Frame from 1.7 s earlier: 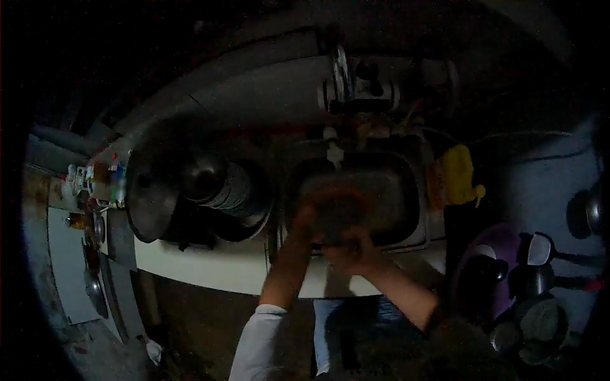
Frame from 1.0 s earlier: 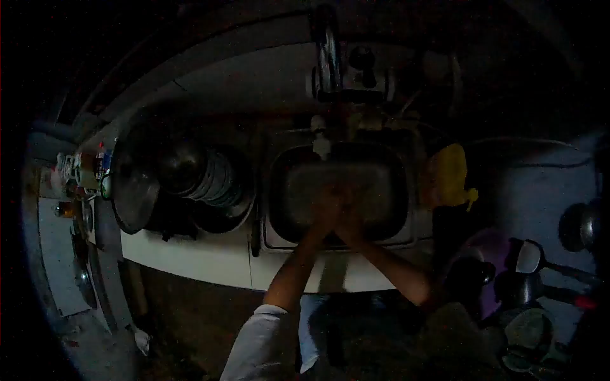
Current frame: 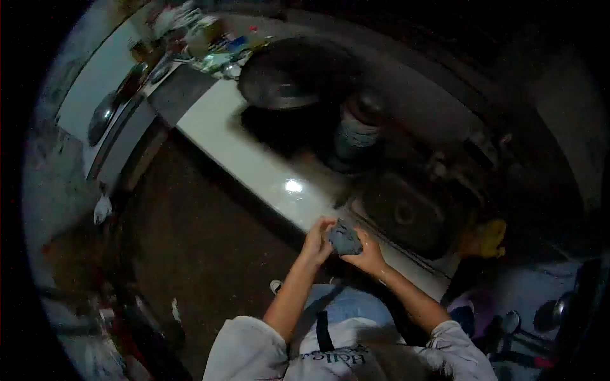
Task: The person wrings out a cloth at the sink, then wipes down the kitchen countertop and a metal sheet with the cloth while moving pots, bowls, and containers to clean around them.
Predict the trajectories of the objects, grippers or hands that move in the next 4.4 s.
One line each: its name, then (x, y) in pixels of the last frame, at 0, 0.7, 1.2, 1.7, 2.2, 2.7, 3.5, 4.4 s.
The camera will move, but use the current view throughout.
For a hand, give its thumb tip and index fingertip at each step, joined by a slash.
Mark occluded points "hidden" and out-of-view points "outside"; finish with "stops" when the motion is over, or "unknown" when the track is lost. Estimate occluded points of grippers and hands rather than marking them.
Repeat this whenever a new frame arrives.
gray cloth: (344, 239) (175, 292) (99, 304) (89, 228) (86, 204) (77, 168) (73, 152) (85, 153)
left hand: (322, 217)/(330, 220) (167, 369)/(170, 367) (100, 315)/(102, 300) (95, 249)/(98, 252) (89, 218)/(92, 220) (72, 172)/(72, 172) (66, 169)/(67, 171) (84, 154)/(82, 153)
right hand: (343, 255)/(351, 228) (94, 372)/(99, 374) (103, 311)/(92, 293) (82, 192)/(83, 195) (85, 186)/(85, 175) (84, 160)/(84, 162) (82, 135)/(83, 137) (85, 155)/(86, 151)

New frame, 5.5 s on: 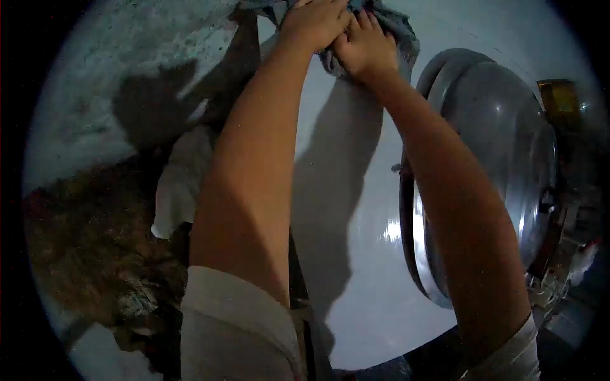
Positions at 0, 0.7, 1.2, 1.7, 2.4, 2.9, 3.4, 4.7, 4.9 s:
gray cloth: (351, 29) (339, 218) (410, 314) (477, 290) (507, 266) (390, 325) (473, 292) (488, 299) (514, 271)
left hand: (345, 14)/outside (321, 245)/(304, 215) (416, 329)/(403, 321) (480, 300)/(474, 290) (502, 286)/(505, 271) (406, 337)/(394, 334) (473, 313)/(475, 299) (437, 326)/(441, 316) (455, 328)/(460, 317)
right hand: (338, 32)/(352, 11) (325, 261)/(331, 223) (417, 326)/(416, 316) (477, 301)/(485, 286) (500, 278)/(509, 270) (377, 337)/(377, 332) (471, 310)/(475, 306) (472, 316)/(477, 310) (502, 288)/(507, 278)

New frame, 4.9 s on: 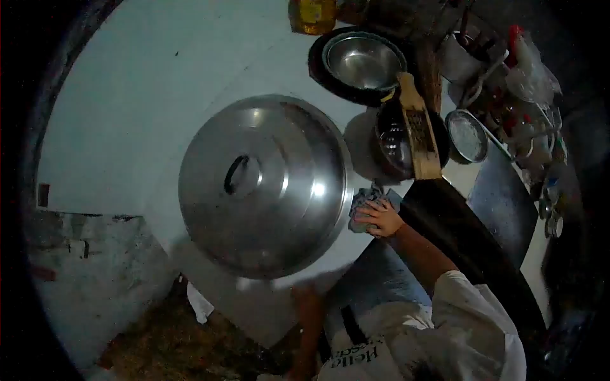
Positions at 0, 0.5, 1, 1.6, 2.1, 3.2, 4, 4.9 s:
gray cloth: (370, 207) (374, 188) (365, 198) (407, 143) (426, 117) (422, 91) (378, 52) (356, 22)
dark red pot: (408, 140) (408, 140) (410, 143) (417, 132) (371, 180) (340, 203) stops
wooden grater: (417, 129) (417, 129) (411, 134) (418, 119) (363, 175) (331, 196) stops
left hand: (320, 293)/(308, 284) (354, 252)/(337, 246) (397, 168)/(385, 170) (421, 167)/(397, 179) (402, 201)/(395, 203) (402, 137)/(397, 130) (392, 55)/(388, 50) (390, 90)/(388, 84)
right hand: (370, 231)/(357, 222) (381, 203)/(370, 189) (378, 205)/(367, 192) (414, 180)/(408, 167) (423, 125)/(418, 115) (414, 98)/(410, 92) (376, 56)/(370, 49) (352, 30)/(349, 24)

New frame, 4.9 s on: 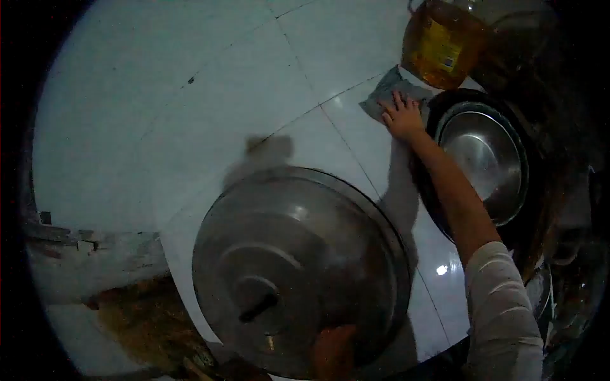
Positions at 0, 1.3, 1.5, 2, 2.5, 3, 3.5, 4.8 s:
gray cloth: (394, 97) (401, 345) (462, 308) outside (401, 354) (393, 367) (462, 319) (548, 221)
straw pot brush: (529, 256) (529, 256) (529, 256) (529, 256) (529, 256) (529, 256) (540, 236) (486, 197)
left hand: (345, 340)/(349, 329) outside outside outside outside outside (514, 302)/(511, 284) (492, 277)/(502, 262)
right hand: (382, 115)/(378, 99) (399, 360)/(397, 352) (454, 320)/(464, 303) outside (406, 358)/(413, 347) (385, 375)/(381, 370) (462, 335)/(459, 323) (543, 229)/(552, 219)

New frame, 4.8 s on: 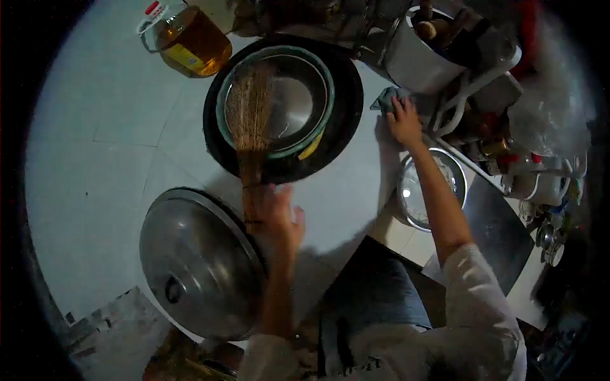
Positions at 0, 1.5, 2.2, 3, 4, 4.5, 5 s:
gray cloth: (391, 102) (298, 329) (337, 210) (347, 304) (473, 243) (472, 217) (469, 214)
left hand: (292, 206)/(285, 190) (290, 361)/(291, 356) (295, 331)/(294, 326) (263, 310)/(269, 310) (382, 260)/(383, 255) (393, 206)/(389, 201) (396, 196)/(394, 191)
right hand: (388, 114)/(396, 97) (301, 332)/(286, 326) (343, 215)/(345, 197) (358, 305)/(354, 297) (479, 234)/(471, 232) (481, 204)/(474, 198) (481, 204)/(472, 200)

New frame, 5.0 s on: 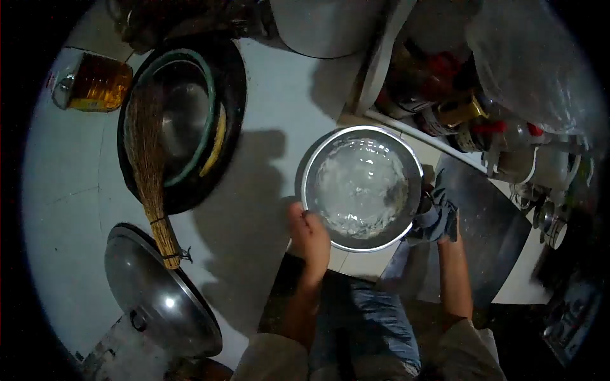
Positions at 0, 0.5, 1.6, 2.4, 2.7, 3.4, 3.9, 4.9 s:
gray cloth: (437, 211) (434, 215) (393, 166) (340, 192) (329, 242) (325, 260) (411, 161) (370, 199)
metal bowl with white residue: (362, 189) (341, 178) (293, 108) stops
left hand: (305, 213)/(304, 205) (273, 204)/(275, 202) (225, 124)/(229, 118) (342, 233)/(340, 213) (348, 267)/(344, 247) (317, 261)/(322, 253) (319, 245)/(326, 241) (352, 234)/(357, 210)
right hand: (453, 197)/(439, 191) (449, 188)/(434, 179) (418, 161)/(401, 147) (341, 213)/(338, 192) (351, 247)/(343, 231) (329, 275)/(324, 264) (412, 187)/(422, 165) (378, 209)/(382, 189)

